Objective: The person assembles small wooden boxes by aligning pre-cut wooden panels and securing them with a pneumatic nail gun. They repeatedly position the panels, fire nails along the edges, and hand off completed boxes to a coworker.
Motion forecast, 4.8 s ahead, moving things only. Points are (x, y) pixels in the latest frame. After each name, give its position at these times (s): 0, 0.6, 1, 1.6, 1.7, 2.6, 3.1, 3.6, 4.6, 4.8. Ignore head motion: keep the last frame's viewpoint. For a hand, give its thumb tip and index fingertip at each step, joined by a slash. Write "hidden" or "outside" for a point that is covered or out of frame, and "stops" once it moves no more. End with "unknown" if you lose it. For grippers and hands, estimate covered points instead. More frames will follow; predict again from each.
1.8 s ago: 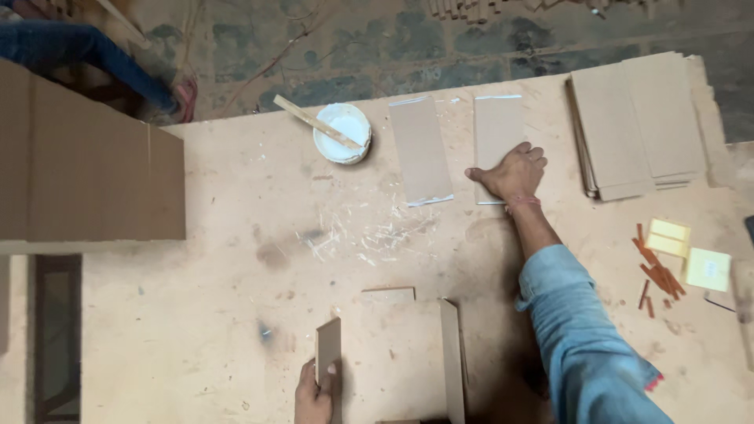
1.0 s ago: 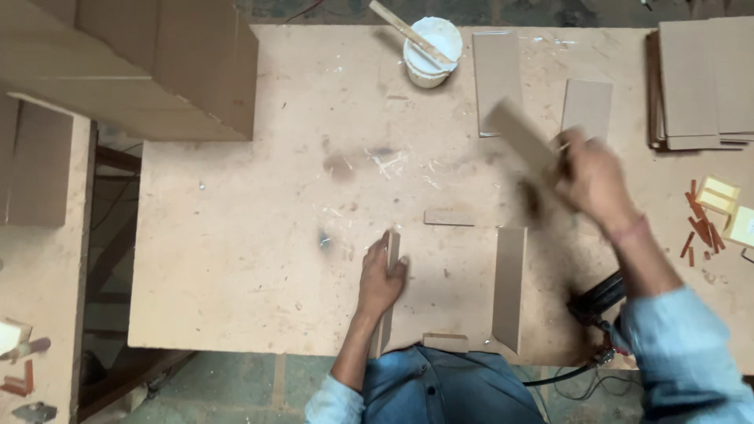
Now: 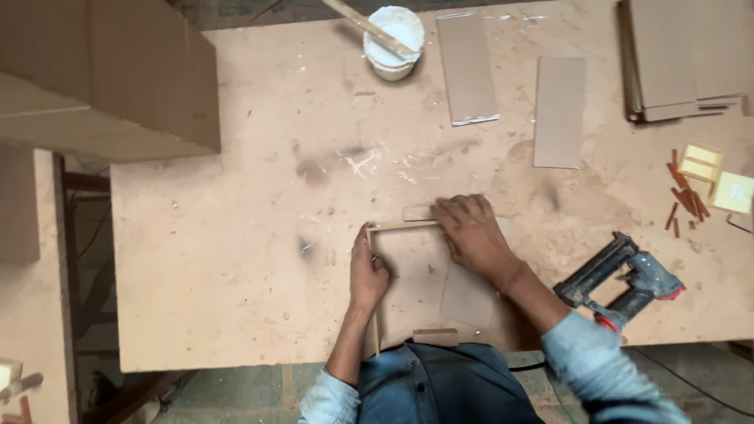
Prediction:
rectangular wooden panel: (373, 290) (381, 294) (377, 289) (380, 281) (381, 281) (392, 293) (383, 275) (383, 275) (346, 245) (346, 246)
rectangular wooden panel: (469, 292) (487, 279) (494, 283) (494, 284) (496, 285) (471, 257) stops
rectangular wooden panel with glued ends: (429, 225) (428, 222) (433, 220) (435, 221) (435, 221) (411, 203) stops
rectangular wooden panel with glued ends: (560, 113) (560, 113) (560, 113) (560, 113) (560, 113) (560, 113) (561, 164) (589, 367) (407, 320) (406, 319)
left hand: (373, 266)/(366, 223) (373, 257)/(366, 221) (374, 258)/(366, 217) (377, 254)/(370, 213) (376, 254)/(371, 213) (377, 258)/(358, 223) (339, 258)/(321, 236) (343, 264)/(350, 244) (330, 329)/(349, 296) (333, 321)/(345, 297)
right hand: (456, 233)/(444, 209) (492, 256)/(508, 226) (493, 254)/(494, 210) (491, 255)/(494, 213) (492, 257)/(494, 213) (506, 216)/(527, 179) (551, 177)/(573, 169) (567, 381)/(574, 366) (402, 322)/(411, 333) (400, 319)/(409, 331)

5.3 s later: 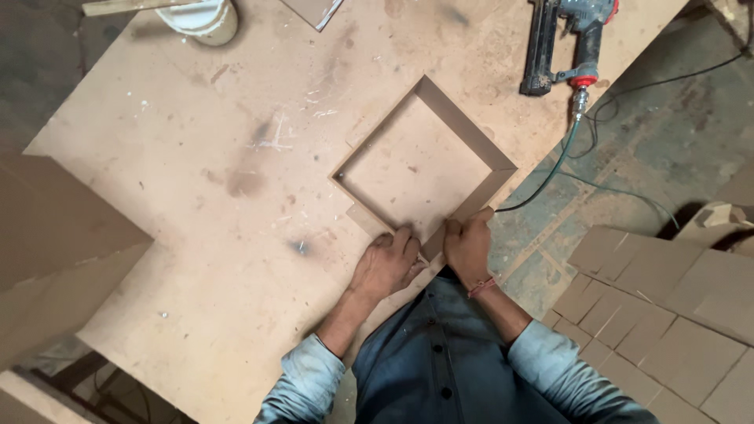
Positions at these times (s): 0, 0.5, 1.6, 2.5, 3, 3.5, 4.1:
rectangular wooden panel: (375, 214) (403, 210) stops
rectangular wooden panel with glued ends: (467, 216) (500, 205) stops
gray and red pneumatic nail gun: (568, 38) (568, 38) (568, 38) (567, 128) (569, 131) (580, 127) (583, 127)
left hand: (424, 268)/(413, 250) (487, 236)/(467, 204) (529, 163)/(510, 131) (521, 170)/(510, 131) (524, 167)/(515, 130) (535, 152)/(510, 122) (532, 148)/(512, 119)
right hand: (453, 221)/(468, 226) (524, 199)/(517, 192) (534, 143)/(529, 136) (578, 135)/(553, 137) (580, 142)/(556, 141) (592, 142)/(568, 137) (596, 142)/(574, 138)

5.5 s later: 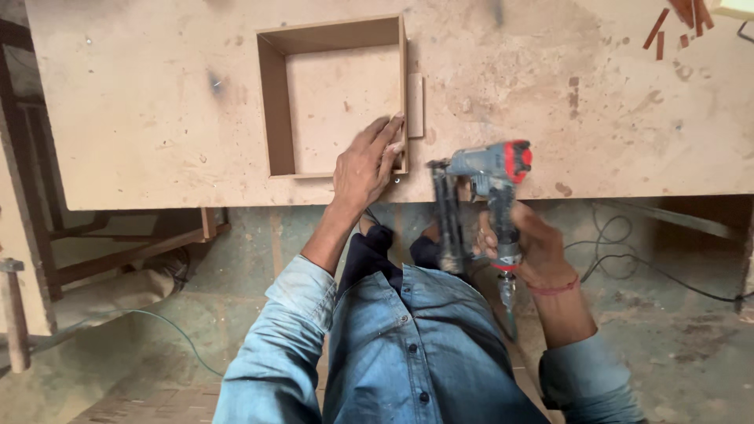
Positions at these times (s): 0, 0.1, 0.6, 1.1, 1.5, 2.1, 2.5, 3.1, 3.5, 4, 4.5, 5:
gray and red pneumatic nail gun: (481, 198) (486, 200) (446, 224) (445, 223) (445, 225) (445, 226) (457, 233) (511, 132) (483, 67) (476, 49) (474, 61) (480, 65)
left hand: (396, 145)/(397, 115) (387, 164)/(390, 147) (415, 214)/(405, 223) (411, 213)/(404, 217) (409, 215)/(402, 218) (405, 219)/(398, 214) (399, 206)/(385, 177) (421, 135)/(411, 108) (422, 33)/(407, 35) (417, 53)/(410, 54) (418, 56)/(410, 59) (419, 64)/(389, 47)
right hand: (505, 216)/(478, 205) (492, 219)/(470, 201) (431, 267)/(438, 220) (432, 267)/(440, 220) (434, 270)/(441, 221) (433, 275)/(441, 225) (456, 280)/(463, 218) (514, 159)/(527, 134) (488, 89)/(480, 86) (480, 89)/(473, 87) (477, 100)/(473, 96) (480, 104)/(479, 104)

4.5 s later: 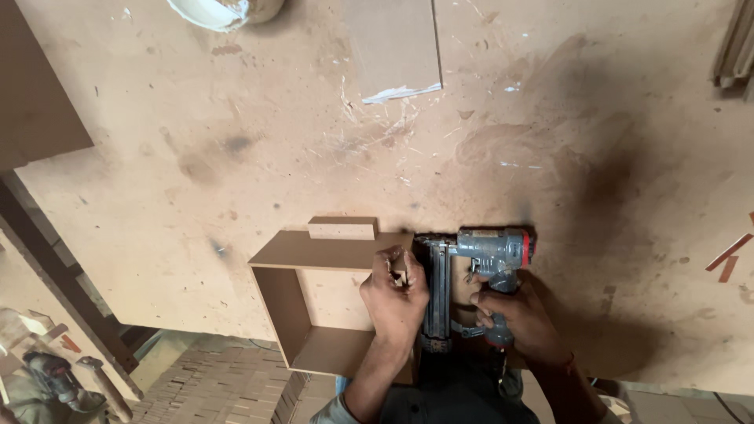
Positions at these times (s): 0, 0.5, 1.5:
gray and red pneumatic nail gun: (474, 280) (480, 285) (486, 291)
left hand: (408, 255)/(400, 248) (411, 271)/(375, 239) (410, 270)/(375, 240)
right hand: (477, 297)/(473, 283) (480, 303)/(479, 294) (486, 310)/(490, 293)

